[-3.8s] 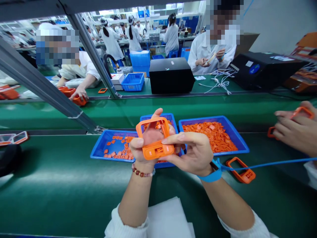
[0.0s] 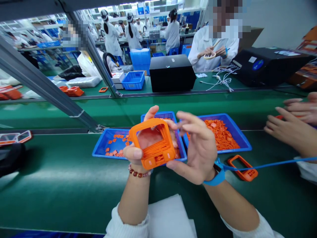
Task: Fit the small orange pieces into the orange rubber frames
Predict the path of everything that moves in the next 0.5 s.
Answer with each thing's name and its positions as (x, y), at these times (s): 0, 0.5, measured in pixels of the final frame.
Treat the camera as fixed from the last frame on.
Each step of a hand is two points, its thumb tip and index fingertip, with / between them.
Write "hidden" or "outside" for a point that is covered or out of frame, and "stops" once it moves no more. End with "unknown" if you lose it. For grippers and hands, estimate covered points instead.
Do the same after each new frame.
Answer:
left hand: (146, 152)/(159, 109) (146, 155)/(152, 106)
right hand: (167, 163)/(185, 127) (164, 154)/(163, 118)

